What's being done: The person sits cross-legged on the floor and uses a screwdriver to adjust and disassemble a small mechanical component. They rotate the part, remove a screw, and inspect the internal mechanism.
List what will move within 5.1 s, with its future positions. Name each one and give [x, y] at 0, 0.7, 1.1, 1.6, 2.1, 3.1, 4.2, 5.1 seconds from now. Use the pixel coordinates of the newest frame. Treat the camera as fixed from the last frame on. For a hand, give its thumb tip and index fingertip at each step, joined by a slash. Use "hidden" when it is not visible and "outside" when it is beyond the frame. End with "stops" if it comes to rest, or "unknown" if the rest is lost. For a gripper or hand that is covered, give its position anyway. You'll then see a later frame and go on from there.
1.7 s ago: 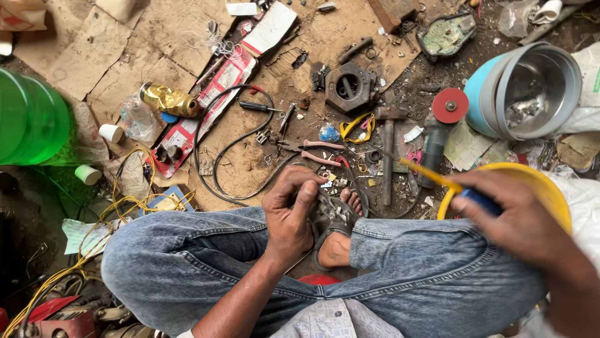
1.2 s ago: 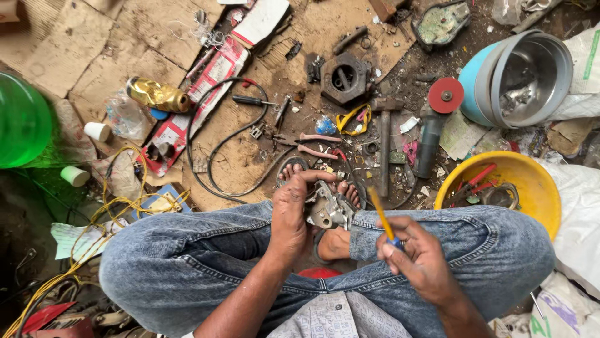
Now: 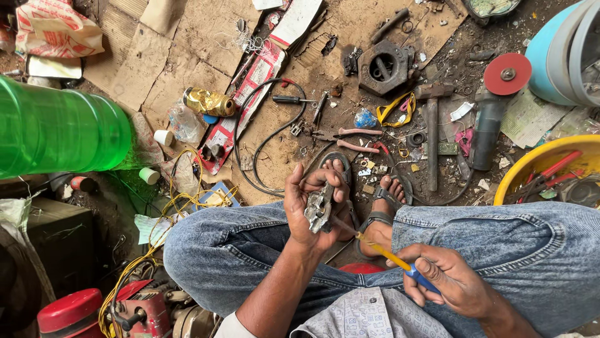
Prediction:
yellow screwdriver with blue handle: [394, 258] [392, 259] [391, 260] [389, 253] [393, 253] [397, 246] [415, 236] [443, 214]
small flat cast-metal part: [319, 208] [321, 214] [320, 214] [322, 216] [336, 225] [338, 229] [342, 207] [350, 215]
left hand: [295, 166]/[332, 181] [301, 169]/[335, 188] [301, 169]/[334, 189] [306, 172]/[339, 191] [313, 181]/[349, 202] [307, 187]/[351, 201] [314, 189]/[334, 178] [327, 182]/[348, 190]
right hand: [422, 260]/[392, 265] [418, 266]/[392, 269] [420, 266]/[392, 268] [414, 261]/[389, 254] [402, 263]/[411, 272] [405, 254]/[398, 243] [426, 241]/[426, 224] [424, 227]/[419, 215]

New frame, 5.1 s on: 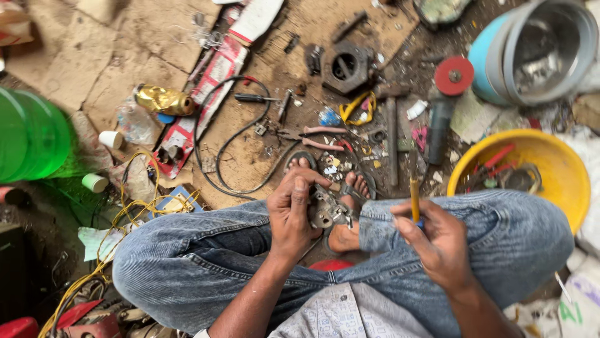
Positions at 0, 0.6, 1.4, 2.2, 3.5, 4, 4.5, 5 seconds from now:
yellow screwdriver with blue handle: [415, 205] [383, 225] [381, 220] [383, 216] [582, 78] [389, 165] [382, 169] [403, 155]
small flat cast-metal part: [328, 209] [351, 224] [356, 221] [355, 222] hidden hidden hidden hidden
left hand: [304, 178]/[325, 185] [333, 191]/[355, 198] [339, 193]/[355, 199] [341, 194]/[352, 199] [307, 162]/[309, 149] [275, 160]/[276, 152] [303, 172]/[311, 204] [348, 197]/[349, 193]
right hand: [398, 219]/[393, 207] [368, 242]/[364, 218] [367, 233]/[364, 221] [370, 228]/[365, 213] [583, 66]/outside [380, 166]/[378, 161] [380, 178]/[383, 173] [408, 169]/[408, 171]

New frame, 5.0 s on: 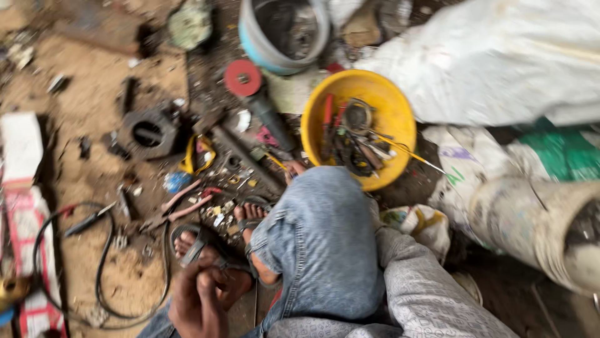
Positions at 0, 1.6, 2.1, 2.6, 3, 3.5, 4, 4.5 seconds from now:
small grey motor with cable: hidden [580, 210] [591, 222] [496, 193] [244, 213] [196, 243] [197, 254] [188, 247]
left hand: [205, 272]/[212, 262] [309, 233]/[316, 220] unknown
right hand: [289, 171]/[291, 172] [591, 206]/[597, 207] outside [523, 215]/[510, 189] [273, 216]/[259, 188] [219, 229]/[209, 215] [229, 222]/[216, 216] [222, 215]/[213, 207]

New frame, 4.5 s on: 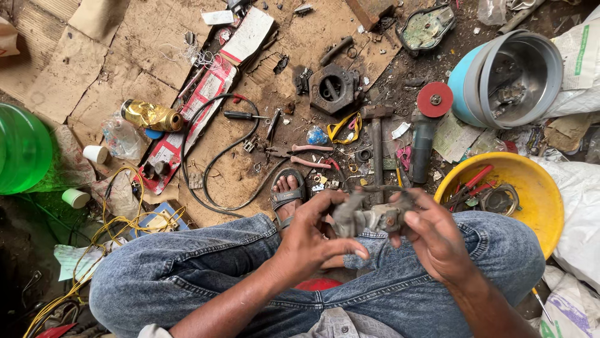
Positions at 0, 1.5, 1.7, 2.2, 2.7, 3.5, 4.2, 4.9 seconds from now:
small grey motor with cable: [370, 217] [380, 219] [381, 218] [339, 239] [207, 184] [175, 172] [183, 175] [218, 181]
left hand: [367, 255]/[354, 208] [345, 211]/[356, 203] [345, 214]/[358, 213] [349, 274]/[347, 259] [171, 178]/[216, 215] [159, 151]/[175, 175] [140, 168]/[200, 189] [185, 161]/[231, 185]
right hand: [410, 215]/[392, 199] [414, 223]/[405, 203] [414, 218]/[402, 204] [411, 247]/[402, 217] [434, 219]/[433, 216] [425, 228]/[428, 224] [391, 210]/[394, 203] [330, 124]/[330, 120]

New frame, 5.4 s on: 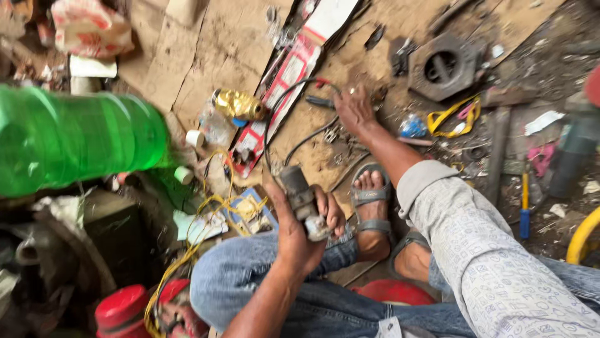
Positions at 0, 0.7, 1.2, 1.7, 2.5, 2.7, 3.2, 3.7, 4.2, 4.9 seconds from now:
small grey motor with cable: [303, 202] [310, 229] [330, 229] [342, 235] [374, 256] [373, 251] [374, 236] [371, 238] [365, 239] [363, 240]
black-handled screwdriver: [322, 101] [448, 202] [440, 285] [415, 285] [423, 298] [435, 299] [438, 287] [436, 279] [431, 280] [421, 281]
left hand: [268, 188]/[321, 212] [273, 229]/[336, 206] [283, 231]/[351, 225] [301, 241]/[359, 237] [341, 275]/[385, 253] [349, 261]/[382, 244] [347, 228]/[391, 234] [346, 227]/[390, 230] [341, 227]/[387, 213] [338, 223]/[378, 217]
right hand: [341, 100]/[337, 90] [437, 224]/[422, 199] [441, 301]/[420, 255] [436, 308]/[404, 273] [419, 307]/[402, 306] [427, 313]/[404, 289] [437, 306]/[408, 273] [437, 283]/[423, 267] [432, 294]/[433, 267] [430, 285]/[425, 265]

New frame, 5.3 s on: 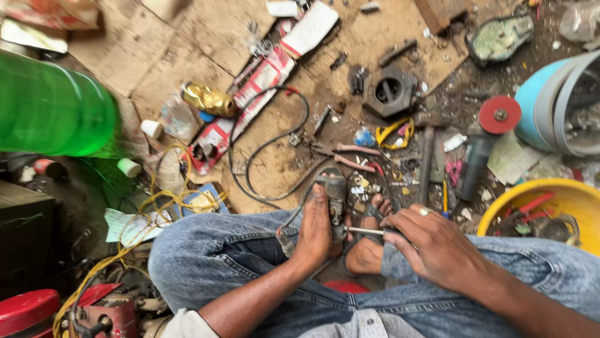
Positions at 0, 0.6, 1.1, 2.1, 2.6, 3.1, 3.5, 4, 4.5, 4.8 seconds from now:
small grey motor with cable: [334, 202] [333, 203] [337, 197] [338, 202] [336, 209] [328, 201] [346, 214] [379, 228] [394, 216] [398, 220]
black-handled screwdriver: [384, 232] [381, 230] [389, 226] [395, 225] [406, 207] [389, 226] [400, 220] [426, 227] [446, 222] [453, 229]
left hand: [317, 187]/[347, 209] [316, 185]/[344, 206] [318, 182]/[348, 200] [319, 184]/[346, 185] [315, 189]/[351, 203] [298, 177]/[343, 192] [312, 186]/[364, 210] [331, 188]/[388, 223] [381, 246]/[372, 209] [381, 246]/[375, 210]
right hand: [388, 240]/[388, 222] [388, 240]/[382, 216] [391, 239]/[389, 217] [378, 237]/[377, 216] [386, 211]/[386, 197] [385, 239]/[375, 214] [389, 235]/[379, 198] [395, 239]/[383, 211] [411, 235]/[413, 202] [420, 242]/[421, 208]

